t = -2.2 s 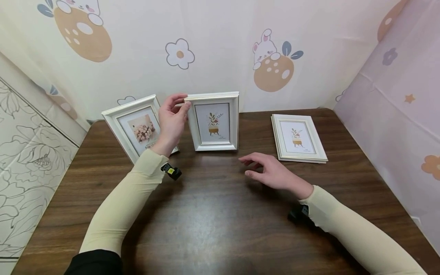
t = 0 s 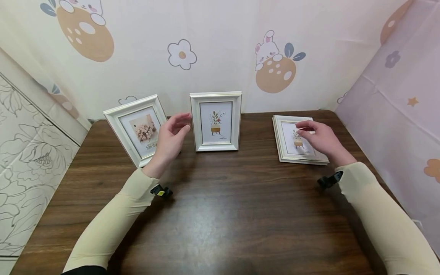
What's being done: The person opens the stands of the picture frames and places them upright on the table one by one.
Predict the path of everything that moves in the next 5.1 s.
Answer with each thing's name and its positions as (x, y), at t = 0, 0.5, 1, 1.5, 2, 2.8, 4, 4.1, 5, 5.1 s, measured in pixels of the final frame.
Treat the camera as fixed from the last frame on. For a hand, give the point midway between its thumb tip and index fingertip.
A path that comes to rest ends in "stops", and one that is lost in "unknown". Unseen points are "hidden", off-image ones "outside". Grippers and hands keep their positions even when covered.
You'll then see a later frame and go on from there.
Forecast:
white picture frame with potted plant print: (299, 139) (299, 139) (299, 139) (299, 138) (297, 142) (296, 148) (292, 160) stops
left hand: (196, 119) (202, 133) (209, 148) (216, 159) (217, 162) stops
right hand: (305, 128) (320, 116) (320, 116) (315, 120) (313, 124) (313, 129) (313, 132) (312, 136) (317, 144) (317, 143)

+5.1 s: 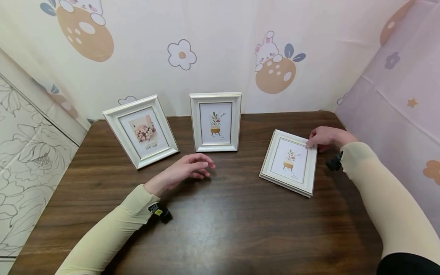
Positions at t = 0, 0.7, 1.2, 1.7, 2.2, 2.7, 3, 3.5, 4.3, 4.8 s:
white picture frame with potted plant print: (290, 160) (289, 155) (290, 153) (289, 150) (282, 149) (279, 151) (279, 154) (280, 159) (286, 163) (286, 166)
left hand: (217, 165) (214, 164) (212, 164) (211, 162) (212, 158) (214, 149) (219, 146) (234, 159) (258, 181) (261, 189)
right hand: (317, 144) (315, 135) (317, 127) (315, 121) (312, 122) (314, 128) (316, 130) (322, 129) (332, 127) (330, 129)

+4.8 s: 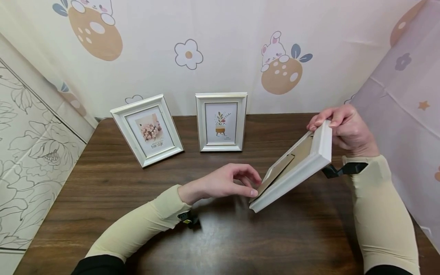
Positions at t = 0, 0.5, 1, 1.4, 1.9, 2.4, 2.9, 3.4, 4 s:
white picture frame with potted plant print: (291, 167) (291, 166) (291, 167) (290, 169) (292, 173) (292, 167) (295, 160) (298, 151) (306, 135)
left hand: (265, 190) (265, 191) (261, 187) (257, 183) (254, 177) (253, 170) (247, 165) (241, 166) (233, 163)
right hand: (338, 130) (337, 131) (338, 132) (335, 133) (334, 136) (336, 134) (339, 133) (341, 128) (350, 113)

